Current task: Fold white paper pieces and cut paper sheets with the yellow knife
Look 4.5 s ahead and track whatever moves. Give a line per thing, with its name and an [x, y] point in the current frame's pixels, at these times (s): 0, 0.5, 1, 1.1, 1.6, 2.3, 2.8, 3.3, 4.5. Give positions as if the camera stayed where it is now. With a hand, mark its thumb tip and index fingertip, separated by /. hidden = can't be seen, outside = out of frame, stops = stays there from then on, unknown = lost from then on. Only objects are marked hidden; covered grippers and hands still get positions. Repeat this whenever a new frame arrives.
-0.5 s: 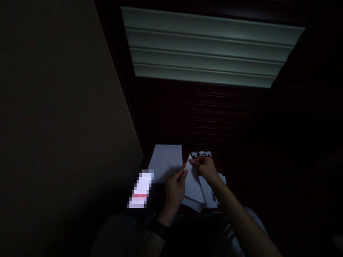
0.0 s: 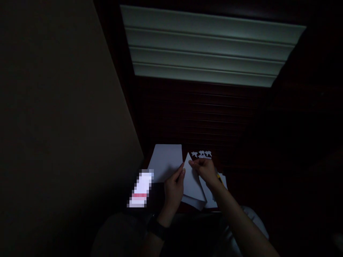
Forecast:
folded white paper sheet: [192, 183] [192, 186] [192, 184] [191, 184] [191, 186] [191, 184] [191, 183] [188, 185] [188, 191]
left hand: [185, 173]/[184, 164] [184, 173]/[184, 164] [184, 173]/[183, 165] [184, 173]/[183, 165] [183, 172]/[182, 164] [182, 171]/[181, 164] [183, 169]/[182, 163] [183, 162]/[185, 164] [185, 165]/[188, 166]
right hand: [192, 161]/[192, 166] [193, 163]/[193, 167] [191, 165]/[193, 170] [192, 165]/[193, 170] [193, 165]/[193, 169] [194, 166]/[193, 170] [193, 166]/[194, 171] [191, 169]/[193, 176] [191, 176]/[193, 181]

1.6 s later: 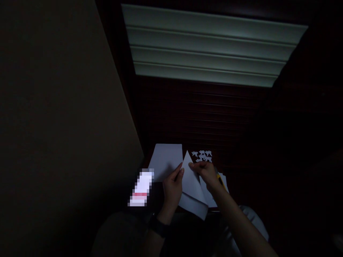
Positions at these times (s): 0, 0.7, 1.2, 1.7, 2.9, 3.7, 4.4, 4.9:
folded white paper sheet: [191, 186] [191, 183] [191, 183] [188, 184] [188, 190] [195, 179] [190, 183] [188, 184]
left hand: [183, 172]/[182, 164] [182, 171]/[182, 163] [183, 169]/[182, 162] [183, 162]/[185, 164] [185, 165]/[188, 165] [187, 172]/[188, 162] [185, 169]/[185, 163] [184, 167]/[186, 167]
right hand: [193, 165]/[193, 169] [194, 166]/[193, 170] [193, 166]/[194, 171] [191, 169]/[193, 175] [191, 175]/[193, 181] [199, 166]/[199, 170] [197, 169]/[197, 176] [195, 172]/[197, 179]

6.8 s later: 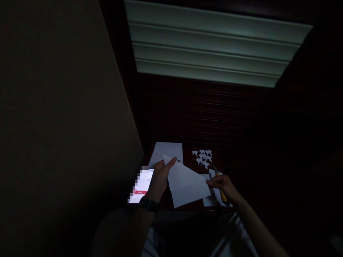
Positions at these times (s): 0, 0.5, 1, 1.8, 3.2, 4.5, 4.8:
folded white paper sheet: [185, 184] [190, 181] [194, 180] [197, 178] [196, 176] [208, 178] [198, 184]
left hand: [175, 161]/[176, 160] [186, 166]/[187, 164] [192, 180]/[194, 183] [175, 174]/[179, 175] [176, 177]/[182, 177] [170, 177]/[173, 177] [193, 183]/[195, 178]
right hand: [210, 181]/[212, 188] [199, 174]/[198, 178] [202, 180]/[198, 181] [214, 177]/[209, 179] [224, 183]/[218, 182] [218, 171]/[215, 174] [204, 176]/[200, 177]

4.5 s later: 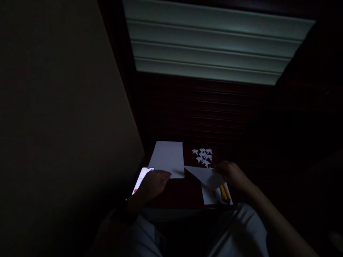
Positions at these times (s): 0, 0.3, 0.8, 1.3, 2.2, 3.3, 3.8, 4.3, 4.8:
folded white paper sheet: [207, 176] [198, 183] [194, 188] [184, 172] [187, 184] [192, 195] [193, 196] [191, 192] [190, 194]
left hand: [170, 176]/[173, 176] [193, 181]/[195, 176] [183, 181]/[182, 184] [181, 182]/[182, 177] [174, 176]/[177, 177] [179, 187]/[181, 188] [177, 187]/[178, 179] [177, 183]/[179, 180] [178, 186]/[182, 184]
right hand: [218, 170]/[215, 172] [204, 175]/[200, 176] [212, 170]/[209, 173] [196, 174]/[192, 175] [194, 178]/[192, 178] [198, 188]/[195, 186] [199, 189]/[194, 185] [195, 189]/[192, 184] [194, 190]/[190, 185]

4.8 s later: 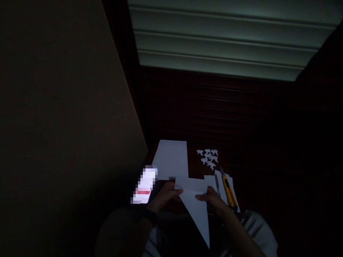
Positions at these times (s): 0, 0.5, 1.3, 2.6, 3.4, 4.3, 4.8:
folded white paper sheet: [195, 200] [195, 200] [194, 201] [185, 196] [196, 194] stops
left hand: [183, 191]/[186, 188] [183, 191]/[186, 189] [179, 185]/[181, 183] [181, 184]/[182, 185] [196, 190]/[197, 192] [196, 187]/[194, 191] [196, 185]/[188, 193]
right hand: [199, 196]/[195, 190] [198, 194]/[195, 189] [201, 194]/[197, 190] [198, 202]/[192, 196] [204, 187]/[198, 180] [205, 182]/[200, 177] [204, 179]/[201, 180]

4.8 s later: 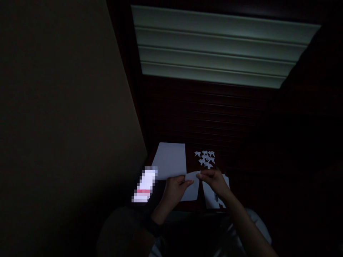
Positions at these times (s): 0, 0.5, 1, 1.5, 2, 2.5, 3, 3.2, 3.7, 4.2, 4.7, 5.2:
folded white paper sheet: [191, 188] [190, 190] [188, 190] [188, 190] [192, 192] [196, 193] [196, 197] [195, 198] [194, 192] [190, 190] [190, 187] [192, 185]
left hand: [193, 181]/[186, 189] [193, 180]/[188, 189] [188, 173]/[191, 177] [189, 175]/[190, 180] [190, 177]/[193, 176] [196, 180]/[198, 181] [196, 180]/[200, 181] [197, 182]/[201, 181] [189, 173]/[196, 177] [191, 176]/[191, 178] [191, 177]/[191, 180] [192, 180]/[194, 179]
right hand: [200, 175]/[198, 177] [200, 175]/[197, 177] [197, 177]/[194, 182] [197, 179]/[197, 184] [201, 181]/[198, 185] [204, 177]/[200, 175] [202, 174]/[197, 172] [202, 172]/[199, 176] [203, 167]/[200, 170] [201, 175]/[201, 184] [200, 178]/[202, 187] [203, 179]/[199, 177]

